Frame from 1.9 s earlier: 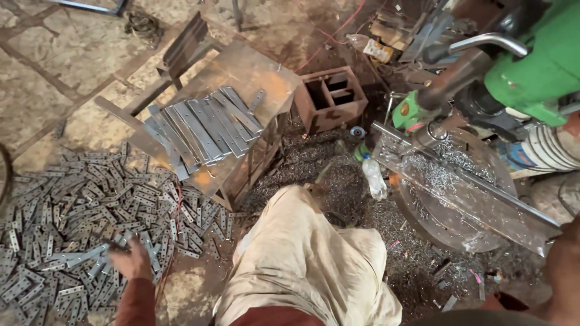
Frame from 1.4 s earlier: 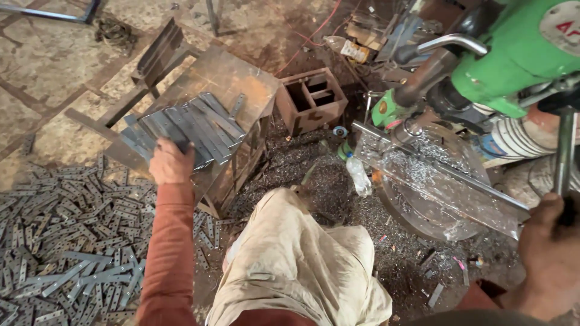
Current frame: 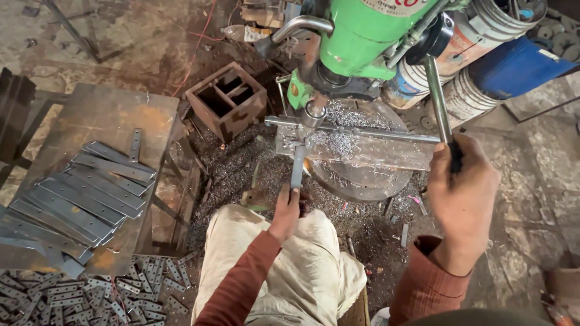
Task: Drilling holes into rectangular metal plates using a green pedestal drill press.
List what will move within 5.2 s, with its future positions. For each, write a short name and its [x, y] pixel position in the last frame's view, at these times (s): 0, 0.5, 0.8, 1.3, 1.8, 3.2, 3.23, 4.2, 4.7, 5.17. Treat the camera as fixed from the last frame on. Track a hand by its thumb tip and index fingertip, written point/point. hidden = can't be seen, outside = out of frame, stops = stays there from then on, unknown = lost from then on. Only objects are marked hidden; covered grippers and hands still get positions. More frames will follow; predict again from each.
rectangular steel plate: [297, 170] [302, 161] [301, 156] [303, 153] [302, 153] [302, 165] [302, 166] [313, 190] [309, 191] [291, 191]
steel drill feed lever with black grip: [441, 114] [465, 99] [453, 104] [436, 104] [423, 106] [453, 97] [453, 98] [447, 103] stops
left hand: [297, 189]/[301, 188] [304, 174]/[308, 174] [304, 169]/[308, 168] [305, 166]/[310, 165] [304, 167]/[310, 166] [303, 185]/[306, 184] [303, 187]/[305, 186] [297, 214]/[302, 218] [295, 217]/[298, 220] [284, 220]/[285, 218]
right hand: [443, 145]/[450, 140] [479, 121]/[480, 113] [464, 132]/[464, 119] [438, 140]/[449, 141] [406, 140]/[413, 149] [441, 121]/[457, 115] [440, 122]/[457, 115] [432, 128]/[452, 120] stops

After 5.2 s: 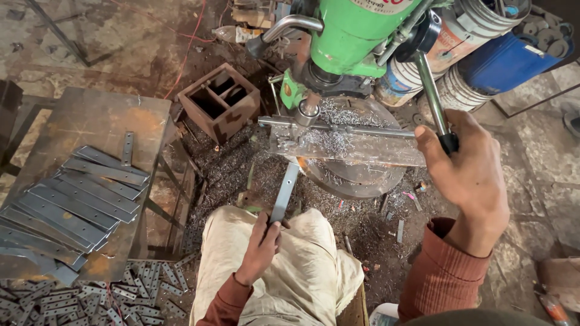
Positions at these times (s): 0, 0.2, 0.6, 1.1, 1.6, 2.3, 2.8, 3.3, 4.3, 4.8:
rectangular steel plate: [285, 195] [285, 195] [285, 197] [289, 204] [289, 207] [297, 223] [294, 269] [316, 255] [291, 155] [293, 152]
left hand: [277, 224]/[279, 222] [277, 225]/[280, 223] [277, 227]/[279, 227] [276, 234]/[279, 234] [275, 239]/[279, 241] [277, 247]/[278, 250] [298, 273]/[296, 265] [317, 266]/[315, 268] [294, 170]/[296, 169] [296, 166]/[300, 165]
right hand: [422, 132]/[441, 121] [422, 133]/[442, 119] [422, 136]/[443, 121] [426, 136]/[443, 124] [428, 134]/[446, 121] [427, 132]/[444, 118] [425, 133]/[445, 122] [424, 135]/[444, 121] [428, 135]/[443, 119] [424, 138]/[429, 133]

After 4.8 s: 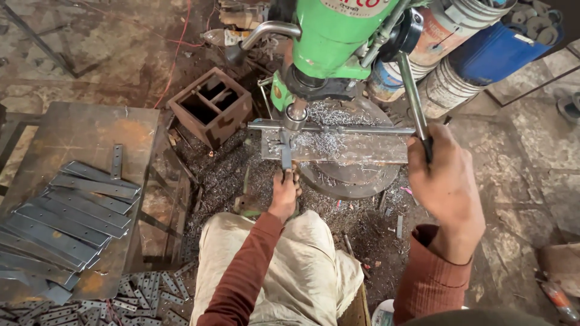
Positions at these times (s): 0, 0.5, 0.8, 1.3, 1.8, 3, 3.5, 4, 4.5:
steel drill feed lever with black grip: [415, 107] [402, 112] [401, 112] [400, 111] [418, 104] [399, 109] [399, 109] [413, 103] [413, 101]
right hand: [414, 141]/[420, 134] [396, 144]/[405, 147] [395, 143]/[403, 147] [396, 143]/[404, 146] [422, 134]/[425, 132] [394, 141]/[401, 144] [397, 141]/[403, 141] [413, 133]/[420, 132] [413, 134]/[419, 132]

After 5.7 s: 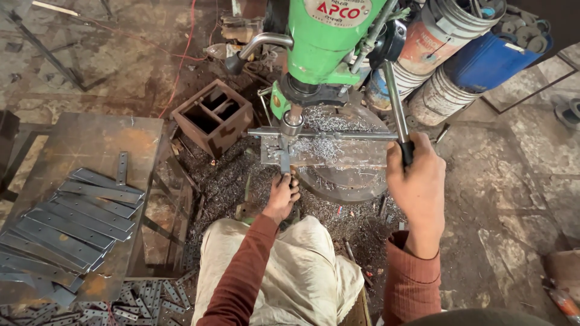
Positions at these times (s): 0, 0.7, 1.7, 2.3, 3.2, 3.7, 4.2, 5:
rectangular steel plate: [285, 162] [285, 164] [302, 198] [315, 228] [314, 236] [309, 241] [297, 246] [251, 242]
steel drill feed lever with black grip: [398, 112] [400, 110] [407, 111] [405, 109] [399, 108] [400, 101] [449, 82] [450, 68]
left hand: [289, 175]/[294, 174] [289, 176]/[291, 177] [296, 222]/[302, 227] [303, 256]/[312, 257] [301, 260]/[315, 265] [294, 262]/[310, 270] [289, 267]/[299, 272] [246, 265]/[259, 259]
right hand: [394, 145]/[403, 148] [398, 140]/[407, 140] [405, 141]/[416, 139] [403, 137]/[417, 143] [401, 136]/[412, 143] [427, 125]/[420, 120] [500, 94]/[487, 94] [384, 187]/[431, 181]

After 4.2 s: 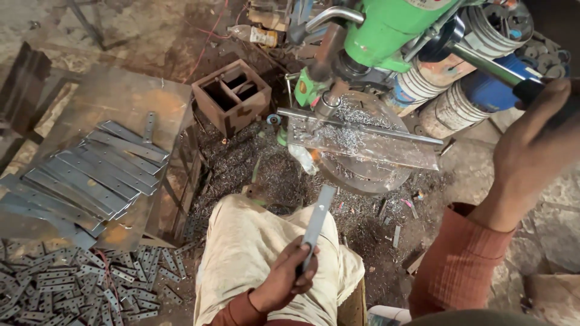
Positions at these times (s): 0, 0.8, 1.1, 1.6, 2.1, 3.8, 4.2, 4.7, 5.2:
rectangular steel plate: [316, 226] [267, 218] [276, 227] [278, 242] [285, 235] [304, 210] [311, 201] [303, 185] [303, 149]
steel drill feed lever with black grip: [512, 81] [520, 69] stops
left hand: [306, 245]/[315, 251] [260, 239]/[273, 236] [274, 247]/[280, 242] [281, 267]/[285, 260] [286, 260]/[289, 259] outside [289, 187]/[290, 183] [307, 204]/[312, 207] [303, 166]/[310, 168]
right hand: [554, 102]/[536, 102] [415, 179]/[466, 177] [305, 252]/[307, 237] [284, 283]/[282, 279] [286, 278]/[282, 278] [307, 246]/[302, 250] [309, 235]/[304, 238] [302, 246]/[299, 247] [307, 253]/[304, 254]

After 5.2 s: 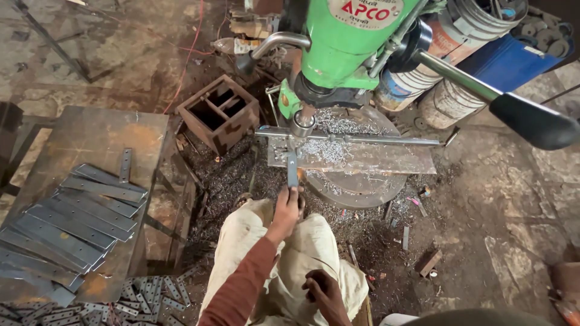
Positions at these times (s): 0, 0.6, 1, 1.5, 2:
rectangular steel plate: [293, 172] [293, 164] stops
left hand: [294, 189]/[302, 191] [296, 177]/[302, 181] [295, 177]/[301, 181] stops

